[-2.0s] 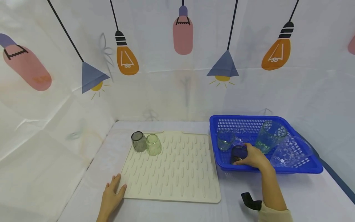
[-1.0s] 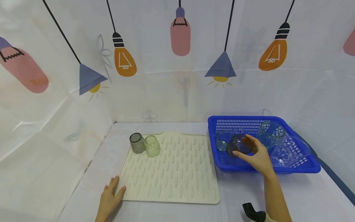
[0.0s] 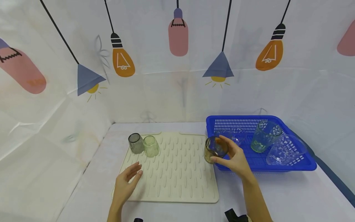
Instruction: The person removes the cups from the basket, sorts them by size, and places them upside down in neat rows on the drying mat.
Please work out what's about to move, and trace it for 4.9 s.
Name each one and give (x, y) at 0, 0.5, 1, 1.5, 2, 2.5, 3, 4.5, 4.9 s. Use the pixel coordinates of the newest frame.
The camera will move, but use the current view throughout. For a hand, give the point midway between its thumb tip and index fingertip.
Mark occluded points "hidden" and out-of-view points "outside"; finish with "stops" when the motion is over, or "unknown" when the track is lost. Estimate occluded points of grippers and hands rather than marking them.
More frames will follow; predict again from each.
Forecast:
amber glass cup: (215, 150) (204, 152) (194, 157) (188, 158) (186, 160) (184, 161) (181, 161) (183, 150) (178, 147)
left hand: (140, 169) (159, 164) (174, 160) (186, 157) (189, 159) (188, 160) (183, 160) (150, 169) (124, 182)
right hand: (218, 149) (205, 152) (195, 157) (189, 158) (186, 162) (183, 163) (189, 162) (188, 148) (183, 146)

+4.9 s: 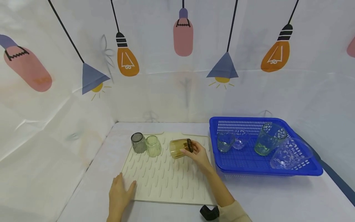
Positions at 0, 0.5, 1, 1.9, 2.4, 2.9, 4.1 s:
amber glass cup: (181, 148) (173, 146) (169, 148) stops
right hand: (186, 147) (176, 144) (168, 145) (168, 144) (172, 143) (195, 136) (225, 141)

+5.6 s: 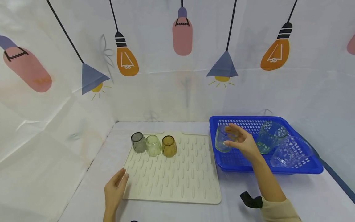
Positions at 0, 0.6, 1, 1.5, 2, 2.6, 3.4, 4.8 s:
pale green glass cup: (225, 139) (208, 146) (194, 153) (187, 157) (184, 160) (185, 161) (185, 159) (187, 146)
left hand: (124, 174) (152, 163) (172, 159) (185, 157) (185, 159) (183, 158) (176, 157) (122, 184)
right hand: (230, 134) (210, 144) (195, 152) (188, 157) (184, 160) (184, 163) (187, 162) (190, 143)

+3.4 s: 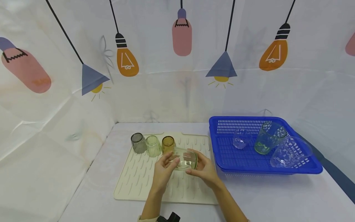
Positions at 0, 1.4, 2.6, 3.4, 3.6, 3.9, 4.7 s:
pale green glass cup: (185, 159) (186, 146) stops
left hand: (176, 157) (122, 184) stops
right hand: (187, 162) (189, 144) (185, 146) (214, 132) (229, 129) (238, 129) (241, 140)

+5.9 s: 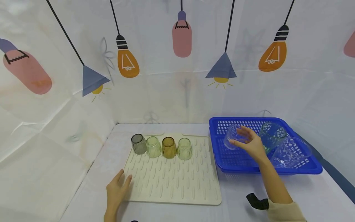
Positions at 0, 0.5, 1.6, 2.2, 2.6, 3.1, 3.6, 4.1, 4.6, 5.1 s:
small clear glass cup: (234, 137) (227, 139) (204, 146) (197, 150) (194, 151) (190, 152) (188, 153) (186, 151) (189, 152) (190, 153)
left hand: (125, 175) (138, 166) (174, 157) (187, 153) (190, 153) (190, 152) (190, 152) (183, 149) stops
right hand: (239, 134) (231, 136) (205, 146) (197, 150) (195, 152) (191, 153) (188, 155) (194, 153) stops

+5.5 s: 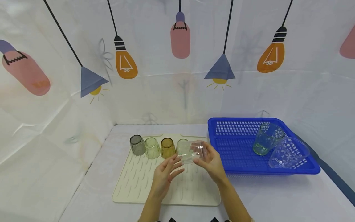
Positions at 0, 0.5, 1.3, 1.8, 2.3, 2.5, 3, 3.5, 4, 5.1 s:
small clear glass cup: (192, 152) (197, 149) (198, 144) (199, 142) (198, 141) (199, 141) (197, 144) (198, 145) (199, 148) (199, 149)
left hand: (175, 159) (150, 175) (121, 182) (120, 186) stops
right hand: (196, 153) (199, 151) (198, 145) (200, 141) (201, 140) (201, 140) (198, 142) (199, 144) (200, 147) (200, 150)

